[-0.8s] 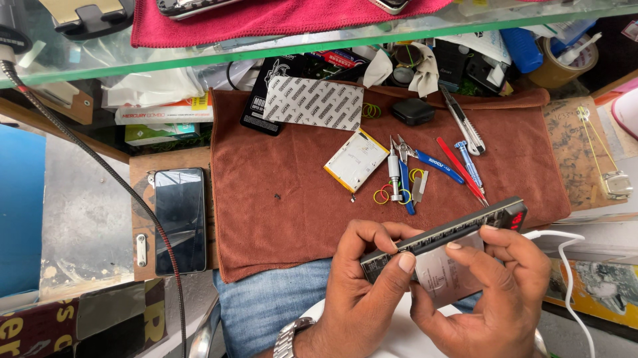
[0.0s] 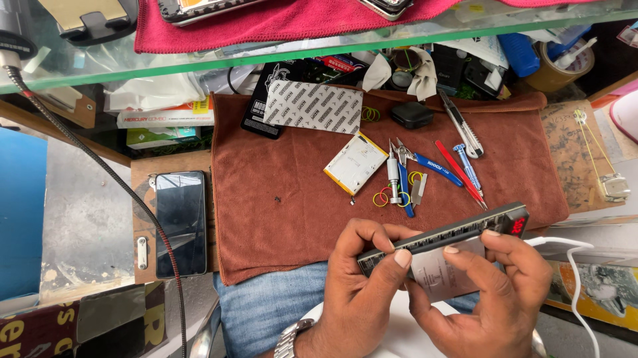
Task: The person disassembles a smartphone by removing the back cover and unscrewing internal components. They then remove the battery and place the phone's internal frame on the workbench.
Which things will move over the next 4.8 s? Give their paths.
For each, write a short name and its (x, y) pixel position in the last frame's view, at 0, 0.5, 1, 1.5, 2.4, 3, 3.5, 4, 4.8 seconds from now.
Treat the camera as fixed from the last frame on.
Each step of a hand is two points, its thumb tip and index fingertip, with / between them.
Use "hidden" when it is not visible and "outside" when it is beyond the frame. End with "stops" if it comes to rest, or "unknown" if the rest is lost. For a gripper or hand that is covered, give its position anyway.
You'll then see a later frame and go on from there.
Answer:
battery tester board with white battery: (444, 255) (430, 250) (410, 261) (416, 264) (596, 158) stops
yellow-edged phone battery: (355, 162) (355, 162) (355, 162) (355, 162) (355, 162) (355, 162) (345, 160) (402, 201) (409, 248)
phone internal frame with orange flex cables: (204, 8) (204, 8) (204, 8) (204, 8) (204, 8) (204, 8) outside outside (245, 68)
left hand: (400, 255)/(387, 248) (385, 243)/(383, 229) (363, 230)/(368, 239) (375, 226)/(380, 240) (348, 206)/(351, 210) (347, 147)/(342, 141) (264, 11)/outside (266, 15)/outside (298, 122)/(249, 69)
right hand: (418, 278)/(458, 249) (402, 286)/(450, 242) (491, 241)/(490, 207) (452, 301)/(449, 219) (564, 193)/(628, 184) (453, 192)/(465, 159) (366, 181)/(340, 153) (445, 179)/(415, 168) (453, 211)/(420, 220)

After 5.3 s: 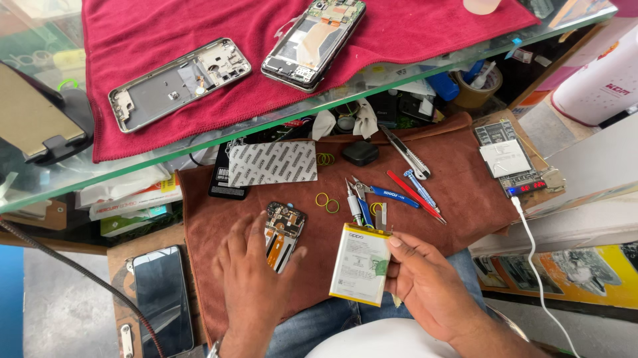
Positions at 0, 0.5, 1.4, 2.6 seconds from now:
yellow-edged phone battery: (361, 265) (344, 273) (350, 284) (352, 282)
phone internal frame with orange flex cables: (279, 242) (256, 255) stops
red tweezers: (416, 196) (411, 194) (501, 261) (498, 253)
left hand: (304, 255)/(263, 215) (340, 250)/(346, 232) (346, 264)/(352, 242) (351, 289)/(356, 257)
right hand: (395, 239)/(368, 242) (429, 213)/(428, 191) (445, 261)/(465, 243) (428, 278)/(430, 264)

